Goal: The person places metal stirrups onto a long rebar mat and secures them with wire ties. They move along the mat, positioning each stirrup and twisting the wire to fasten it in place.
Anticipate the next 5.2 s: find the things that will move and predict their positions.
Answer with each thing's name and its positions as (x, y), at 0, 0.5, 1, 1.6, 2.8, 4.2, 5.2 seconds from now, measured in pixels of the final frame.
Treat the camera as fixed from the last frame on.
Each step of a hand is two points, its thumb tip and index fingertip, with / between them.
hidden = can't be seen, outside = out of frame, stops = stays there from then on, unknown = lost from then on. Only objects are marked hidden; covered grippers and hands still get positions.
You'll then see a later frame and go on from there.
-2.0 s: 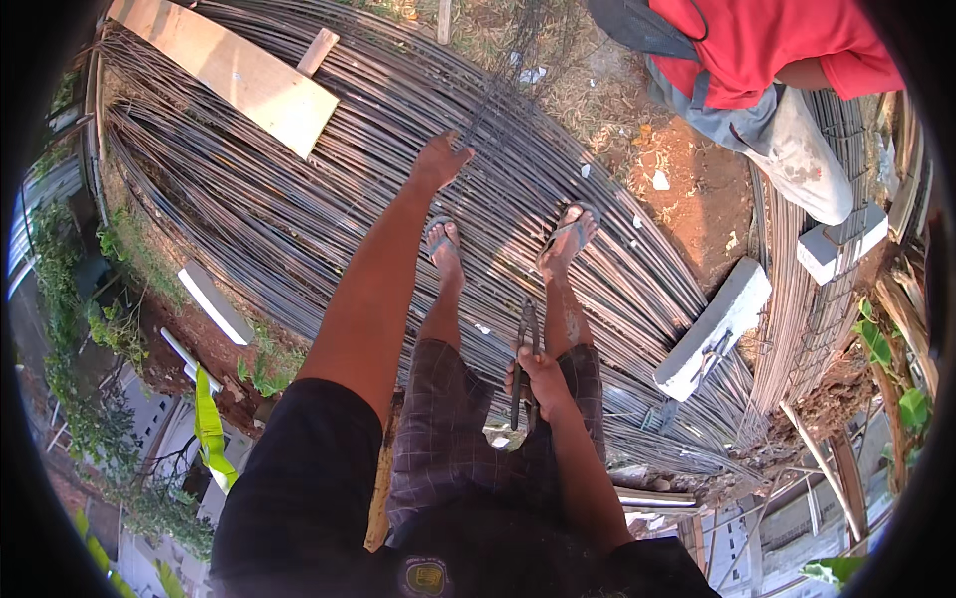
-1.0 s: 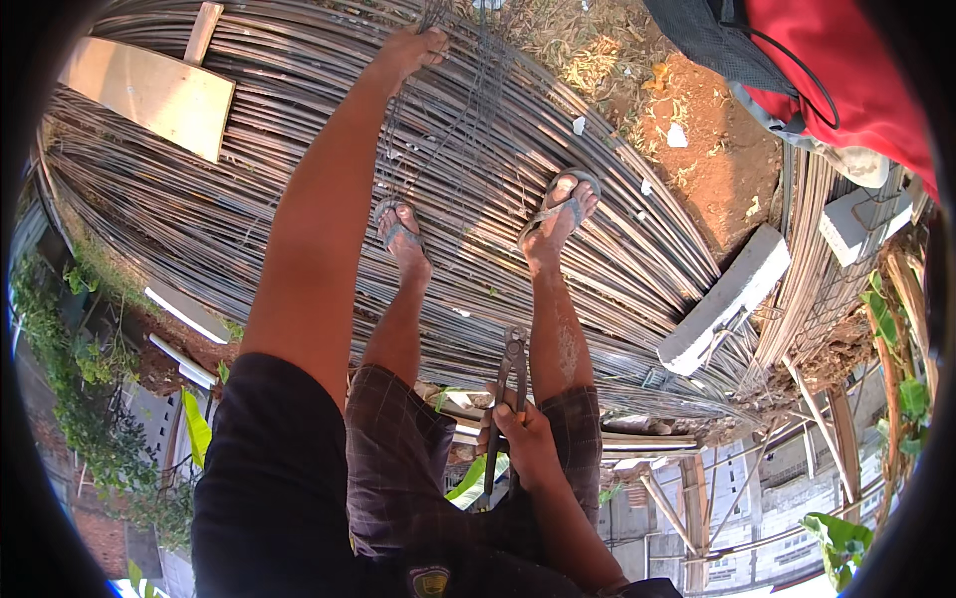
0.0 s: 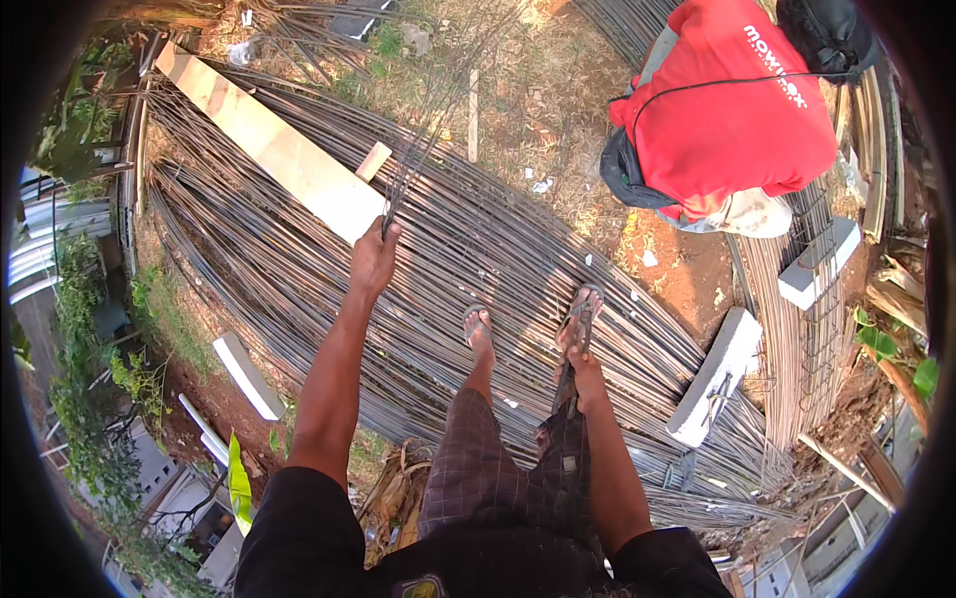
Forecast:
steel tying pliers: (574, 356) (663, 386) (664, 517) hidden hidden (837, 351) (917, 193)
bundle of thin tie wires: (399, 191) (102, 233) hidden hidden hidden hidden hidden
left hand: (391, 216)/(386, 223) (107, 245)/(130, 230) unknown
right hand: (572, 350)/(567, 347) (657, 374)/(650, 380) (680, 509)/(663, 503) unknown

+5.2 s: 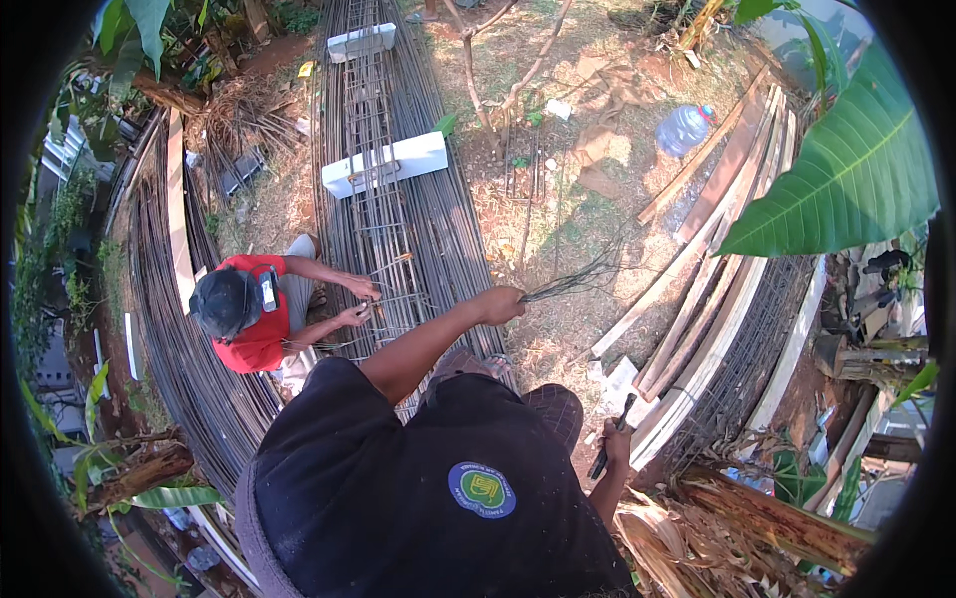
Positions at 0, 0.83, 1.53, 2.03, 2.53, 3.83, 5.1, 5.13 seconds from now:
steel tying pliers: (614, 434) (680, 333) (712, 269) (710, 178) (655, 47) (599, 10) outside outside
bundle of thin tie wires: (550, 289) (606, 268) (629, 118) (621, 49) outside (539, 10) (467, 8) (467, 11)
left hand: (529, 310)/(520, 306) (600, 297)/(590, 295) (636, 125)/(629, 138) (631, 54)/(625, 63) (595, 3)/(590, 11) (557, 8)/(561, 16) (477, 1)/(482, 7) (477, 4)/(482, 10)
right hand: (608, 422)/(610, 421) (717, 384)/(721, 388) (706, 263)/(706, 266) (703, 171)/(702, 175) (650, 46)/(648, 48) (593, 11)/(595, 13) outside outside

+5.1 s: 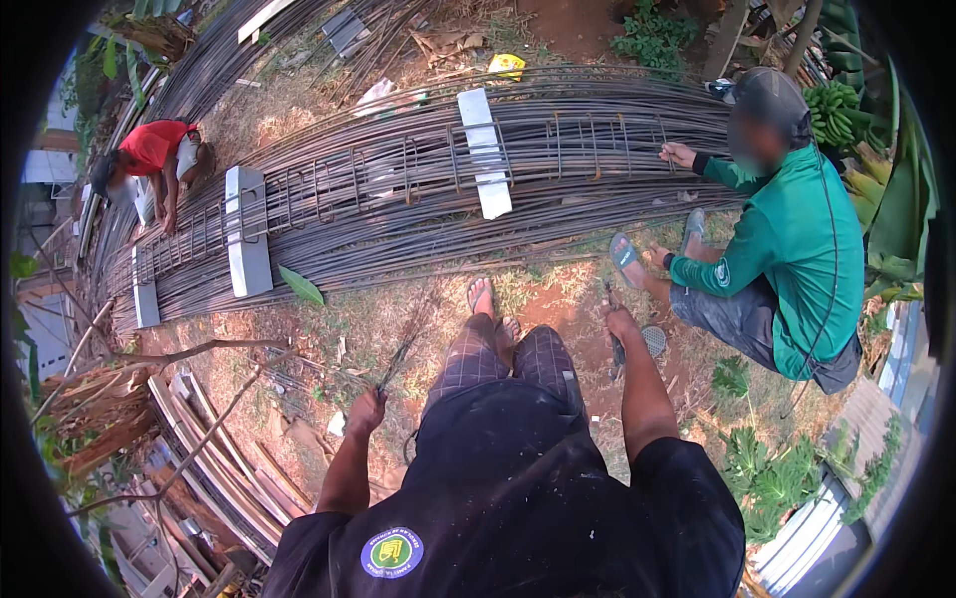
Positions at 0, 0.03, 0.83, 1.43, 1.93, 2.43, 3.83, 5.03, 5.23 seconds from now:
steel tying pliers: (614, 324) (611, 318) (558, 234) stops
bundle of thin tie wires: (391, 368) (389, 365) (338, 401) (333, 354) (342, 353) (340, 337) hidden (362, 339) (346, 317)
rectangular steel stirrup: (556, 148) (556, 148) (553, 143) (530, 133) (519, 136) stops
rectangular steel stirrup: (592, 148) (592, 148) (592, 148) (592, 148) (587, 135) (561, 129) stops
left hand: (383, 394)/(376, 395) (381, 390)/(374, 392) (344, 391)/(349, 399) (333, 346)/(341, 356) (348, 347)/(356, 353) (344, 325)/(348, 340) (338, 289)/(334, 299) (353, 335)/(358, 326) (338, 310)/(344, 301)
right hand: (602, 312)/(608, 316) (604, 302)/(611, 305) (552, 148)/(560, 147) (531, 143)/(540, 140) (588, 147)/(593, 148) (617, 145)/(623, 143) (682, 185)/(694, 179) (425, 286)/(404, 274) (402, 290)/(385, 280)

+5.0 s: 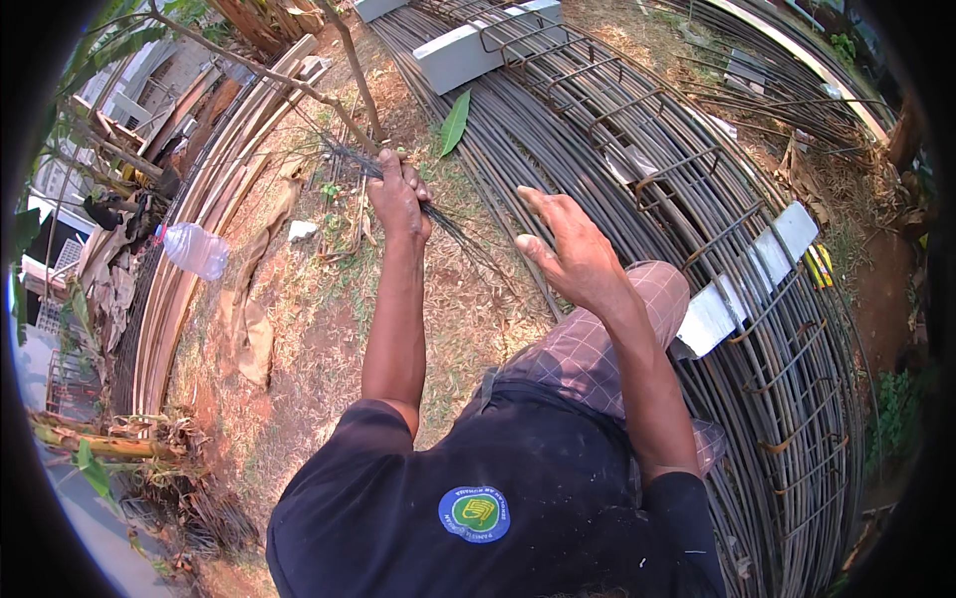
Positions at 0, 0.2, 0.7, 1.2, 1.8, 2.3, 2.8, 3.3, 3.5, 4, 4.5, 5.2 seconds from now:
bundle of thin tie wires: (381, 172) (410, 128) (374, 102) (325, 181) hidden hidden hidden hidden hidden hidden hidden hidden
single strand of tie wire: hidden hidden (486, 123) (870, 412) (764, 573) hidden hidden (729, 565) (751, 579) (776, 537) (763, 546) (760, 550)
rectangular steel stirrup: (807, 475) (807, 475) (807, 475) (807, 475) (807, 475) (807, 475) (807, 475) (807, 475) (807, 475) (807, 475) (807, 475) (794, 502)
left hand: (381, 149)/(402, 159) (415, 105)/(437, 119) (363, 75)/(370, 81) (319, 170)/(325, 174) (533, 189)/(520, 165) (731, 385)/(761, 386) (735, 380)/(754, 382) (725, 372)/(757, 373) (716, 364)/(750, 361) (754, 471)/(782, 470) (756, 527)/(766, 510) (759, 546)/(763, 530)
right hand: (521, 243)/(529, 193) (495, 213)/(503, 177) (531, 136)/(535, 137) (872, 410)/(871, 397) (767, 569)/(765, 574) unknown

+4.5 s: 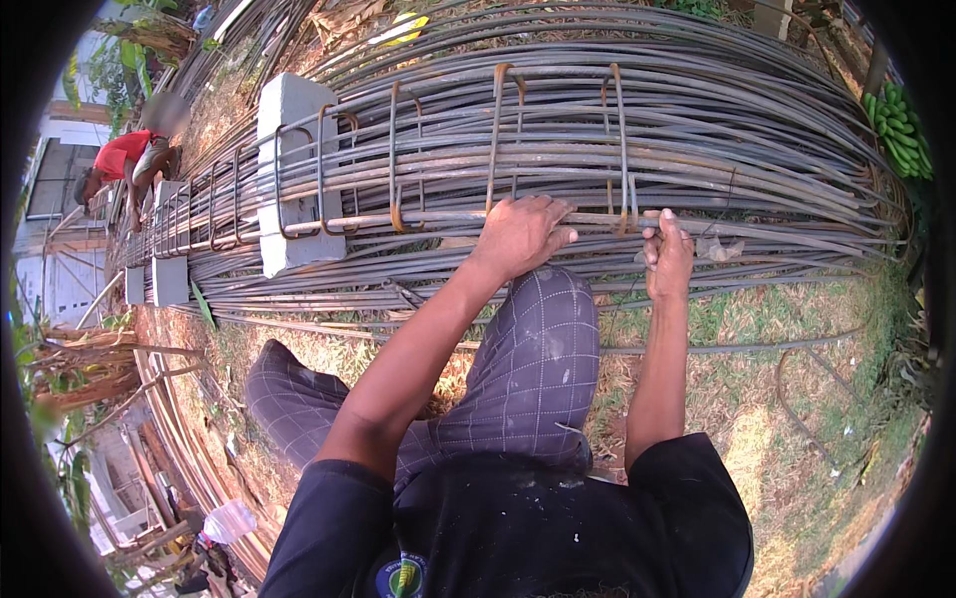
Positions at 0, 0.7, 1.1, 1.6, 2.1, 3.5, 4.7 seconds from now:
single strand of tie wire: (654, 224) (654, 232) (699, 329) (682, 427) (760, 306) (608, 207) (610, 215)
left hand: (573, 238)/(566, 209) (636, 235)/(615, 218) (621, 224)/(600, 209) (621, 221)/(603, 203) (614, 228)/(596, 209) (606, 221)/(622, 190) (609, 217)/(618, 199)
right hand: (667, 211)/(651, 214) (666, 208)/(647, 221) (697, 329)/(695, 332) (663, 452)/(679, 419) (751, 313)/(766, 302) (607, 224)/(617, 209) (601, 223)/(612, 208)

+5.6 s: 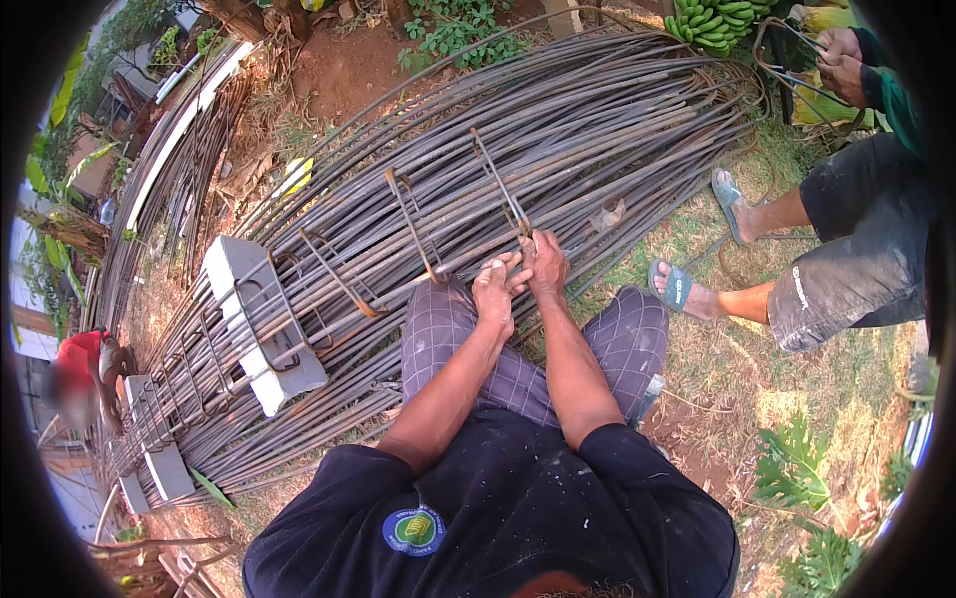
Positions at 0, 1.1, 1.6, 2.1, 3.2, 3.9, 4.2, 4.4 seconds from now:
steel tying pliers: hidden hidden hidden hidden hidden hidden (407, 385) (380, 399)
single strand of tie wire: (521, 251) (520, 234) (518, 232) (513, 230) (543, 230) hidden hidden hidden
left hand: (496, 259)/(509, 256) (502, 231)/(491, 233) (508, 216)/(513, 219) (496, 213)/(500, 219) (538, 238)/(549, 237) (386, 364)/(389, 368) (420, 375)/(403, 396) (385, 391)/(371, 396)
right hand: (524, 238)/(529, 233) (526, 235)/(532, 239) (521, 233)/(528, 242) (518, 234)/(525, 239) (558, 229)/(554, 225) (563, 214)/(561, 230) (609, 225)/(614, 226) (588, 232)/(596, 223)

